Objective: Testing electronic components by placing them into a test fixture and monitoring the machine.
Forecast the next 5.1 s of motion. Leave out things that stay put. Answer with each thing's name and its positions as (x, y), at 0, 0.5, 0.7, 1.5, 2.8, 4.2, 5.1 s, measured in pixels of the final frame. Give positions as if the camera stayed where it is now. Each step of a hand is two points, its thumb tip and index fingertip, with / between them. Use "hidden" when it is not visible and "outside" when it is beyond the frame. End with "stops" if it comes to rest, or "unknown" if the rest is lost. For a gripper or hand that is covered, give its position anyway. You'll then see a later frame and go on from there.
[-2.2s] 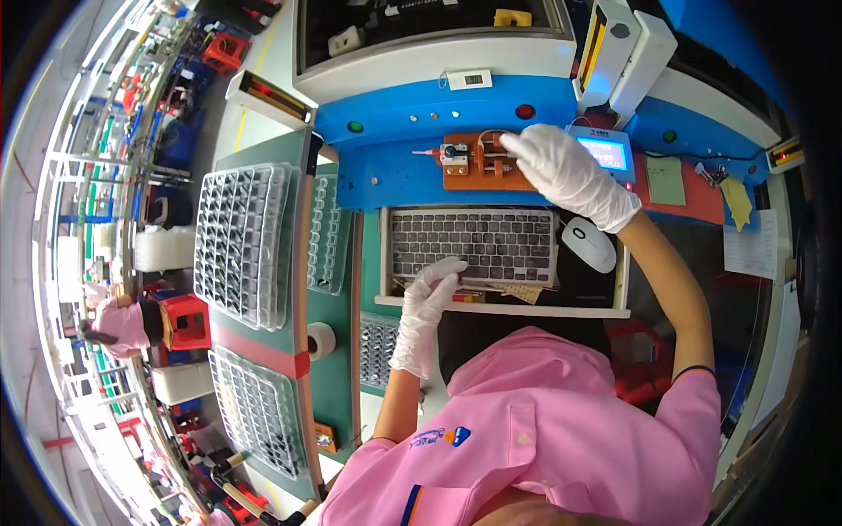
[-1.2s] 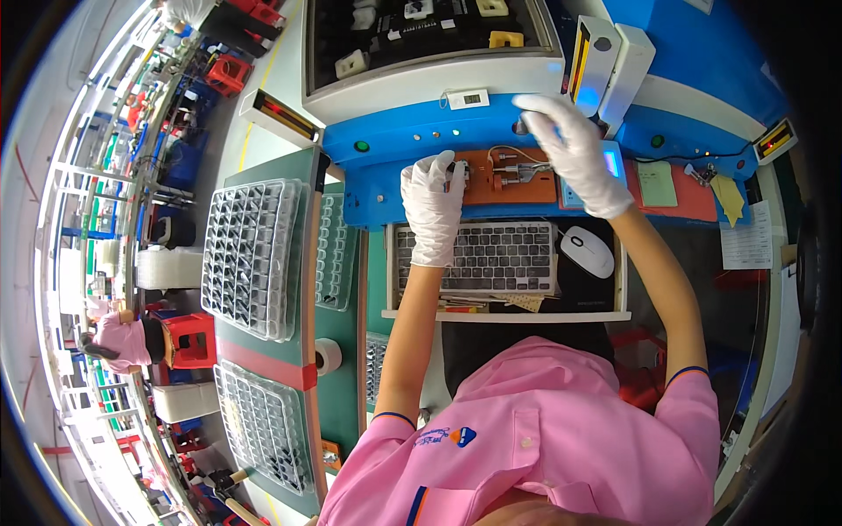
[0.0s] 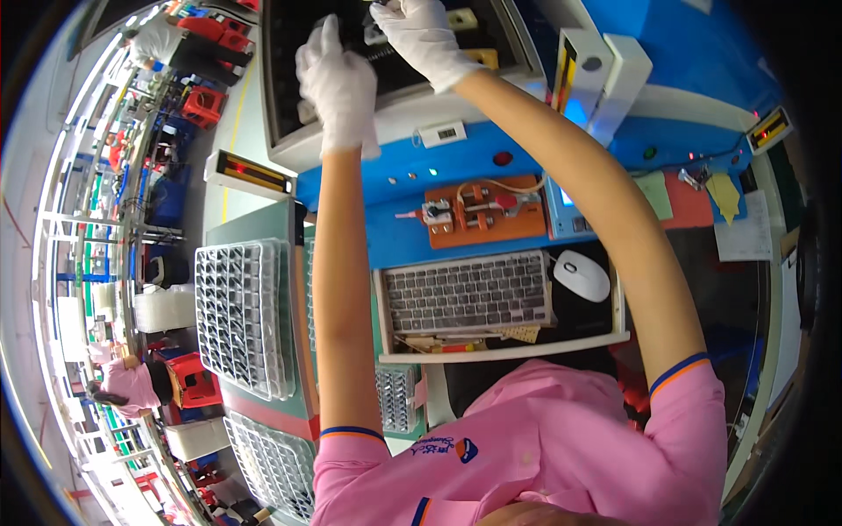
small black earbud: (382, 5) (387, 15) (380, 29) (380, 28) hidden hidden hidden
small black earbud: hidden hidden (350, 15) (381, 179) (236, 286) hidden hidden
left hand: (348, 52)/(332, 21) (384, 23)/(379, 18) (355, 16)/(349, 4) (384, 180)/(376, 167) (243, 283)/(239, 288) (240, 278)/(236, 278) (292, 490)/(293, 495)
right hand: (380, 6)/outside (380, 18)/(377, 9) (378, 29)/(371, 25) (503, 150)/(499, 143) (503, 193)/(515, 184) (500, 190)/(513, 183) (510, 206)/(495, 192)

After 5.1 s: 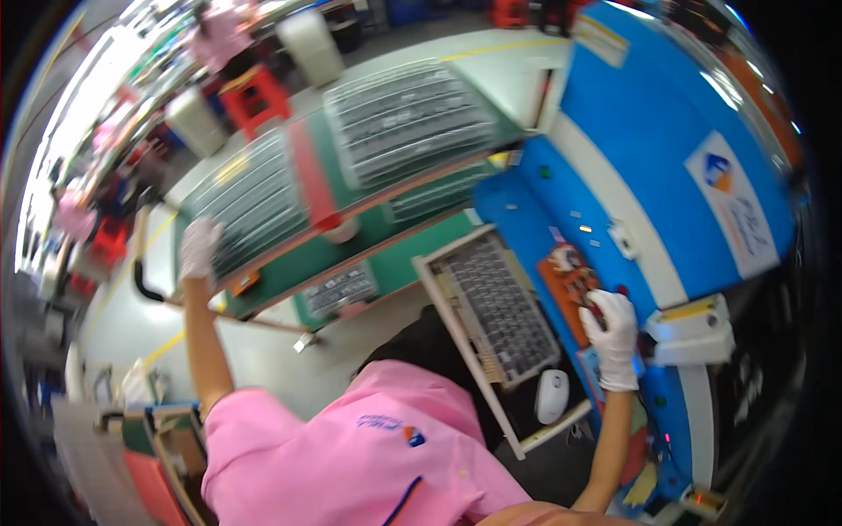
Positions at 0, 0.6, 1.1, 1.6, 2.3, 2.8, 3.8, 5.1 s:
small black earbud: (565, 258) (565, 258) (588, 292) (609, 329) (607, 329) (578, 290) hidden (745, 367)
small black earbud: hidden hidden (520, 237) (571, 255) stops
left hand: (219, 225)/(211, 228) (236, 185)/(237, 179) (516, 245)/(530, 222) (575, 264)/(580, 248) (570, 262)/(570, 252) (571, 258)/(582, 251) (737, 359)/(742, 355) (619, 387)/(639, 393)
right hand: (587, 313)/(594, 297) (598, 293)/(604, 276) (573, 270)/(566, 244) (611, 333)/(616, 316) (605, 333)/(613, 319) (576, 295)/(583, 276) (749, 357)/(754, 353) (686, 467)/(706, 476)

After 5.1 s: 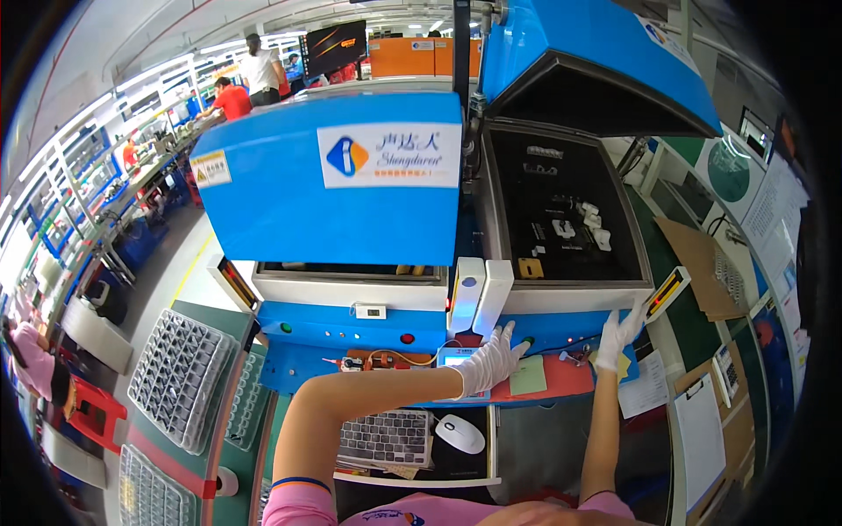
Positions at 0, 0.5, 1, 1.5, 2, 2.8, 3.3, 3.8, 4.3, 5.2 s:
small black earbud: hidden (351, 219) (351, 219) hidden hidden hidden hidden hidden hidden (277, 337)
small black earbud: (351, 363) (351, 363) (351, 363) (351, 363) (377, 360) (425, 353) (389, 296) (369, 202) hidden hidden
left hand: (498, 368)/(517, 350) (524, 373)/(528, 355) (345, 367)/(341, 354) (352, 359)/(346, 350) (341, 357)/(335, 348) (359, 362)/(359, 348) (313, 309)/(308, 284) (362, 218)/(363, 208) (332, 247)/(330, 234) (279, 340)/(279, 325)
right hand: (619, 312)/(640, 290) (624, 328)/(651, 312) (389, 382)/(379, 357) (401, 359)/(400, 351) (357, 357)/(354, 349) (422, 356)/(420, 338) (387, 299)/(384, 286) (366, 202)/(367, 194) (363, 215)/(356, 187) (417, 357)/(411, 340)

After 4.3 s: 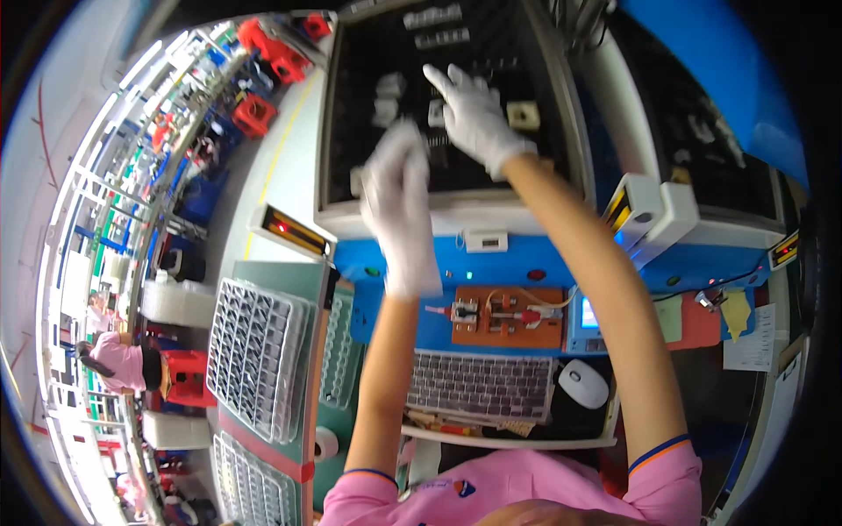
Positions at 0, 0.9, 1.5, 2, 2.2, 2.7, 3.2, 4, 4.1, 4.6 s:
small black earbud: hidden (360, 305) (266, 310) hidden hidden hidden hidden hidden hidden hidden
small black earbud: (463, 312) (463, 312) (463, 312) (463, 312) (463, 312) (463, 312) (463, 312) (512, 315) (519, 316) (555, 318)
left hand: (416, 159)/(410, 142) (363, 299)/(360, 278) (282, 293)/(274, 294) (287, 292)/(282, 290) (286, 294)/(275, 291) (252, 519)/(253, 522) (266, 522)/outside (349, 395)/(355, 361) (426, 347)/(435, 313) (472, 289)/(469, 287)
right hand: (449, 105)/(430, 71) (544, 294)/(538, 274) (533, 283)/(539, 280) (532, 283)/(538, 281) (534, 278)/(537, 275) (528, 286)/(509, 275) (561, 275)/(546, 268) (466, 309)/(458, 301) (491, 305)/(475, 297) (556, 319)/(544, 309)

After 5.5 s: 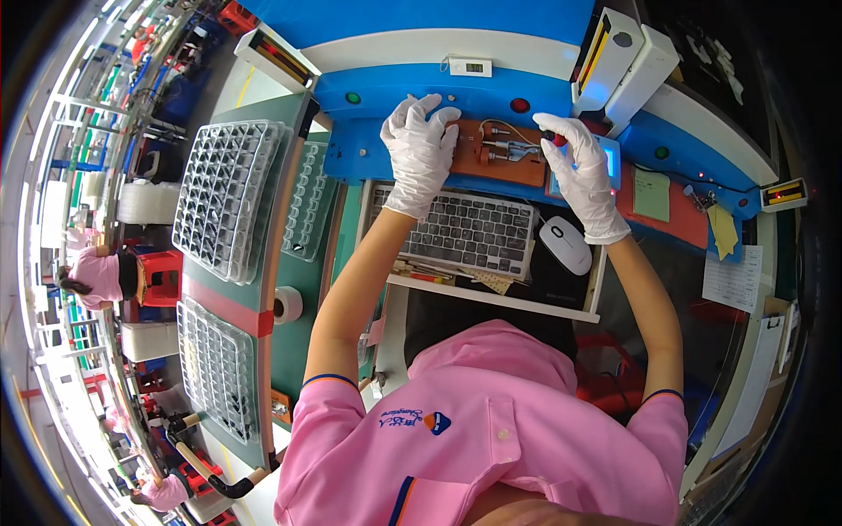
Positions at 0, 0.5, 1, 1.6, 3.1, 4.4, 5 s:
small black earbud: hidden hidden hidden hidden hidden (432, 132) (409, 130)
small black earbud: (549, 135) (537, 124) (488, 135) hidden (697, 49) hidden hidden
left hand: (450, 129)/(455, 114) (454, 127)/(453, 118) (452, 128)/(454, 117) (717, 67)/(704, 29) (620, 179)/(636, 168) (439, 126)/(429, 107) (422, 130)/(409, 116)
right hand: (544, 143)/(538, 119) (532, 134)/(528, 109) (485, 144)/(472, 120) (708, 50)/(710, 43) (759, 177)/(776, 163) (502, 152)/(479, 124) (506, 131)/(493, 116)

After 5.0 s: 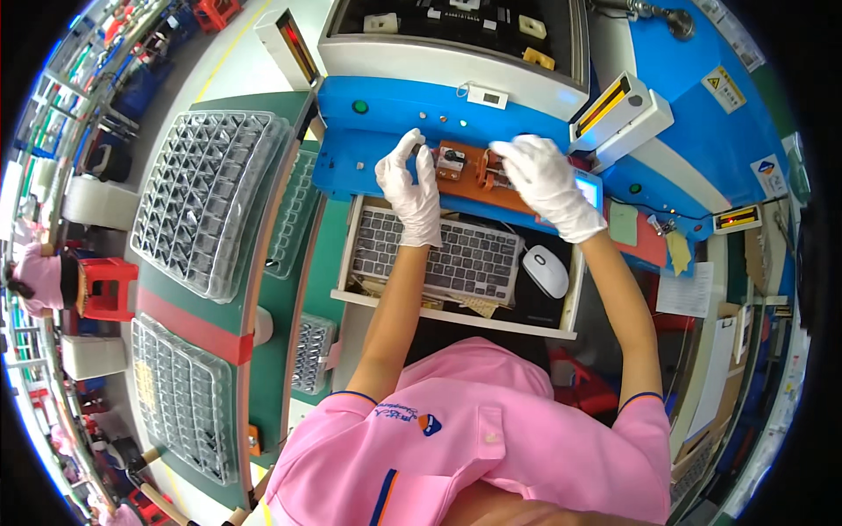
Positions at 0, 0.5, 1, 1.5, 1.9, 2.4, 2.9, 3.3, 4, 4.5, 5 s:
small black earbud: (417, 149) (449, 155) stops
small black earbud: outside outside outside outside outside (444, 35) (422, 77) (407, 108) (306, 118) (237, 135) hidden
small black earbud: (451, 158) (495, 138) (552, 171) (541, 165) (522, 65) outside outside outside hidden hidden hidden
left hand: (426, 151)/(417, 134) (453, 159)/(449, 145) (451, 159)/(453, 133) (451, 158)/(462, 140) (447, 83)/(452, 41) (459, 8)/outside (433, 37)/(430, 16) (418, 108)/(417, 99) (285, 148)/(278, 132) (252, 135)/(234, 138) (253, 129)/(242, 141)
right hand: (508, 161)/(497, 146) (491, 145)/(486, 113) (548, 178)/(551, 150) (534, 171)/(536, 147) (516, 69)/(517, 49) outside (475, 7)/outside (513, 130)/(519, 110) (516, 187)/(514, 160) (507, 174)/(508, 160) (505, 174)/(507, 162)

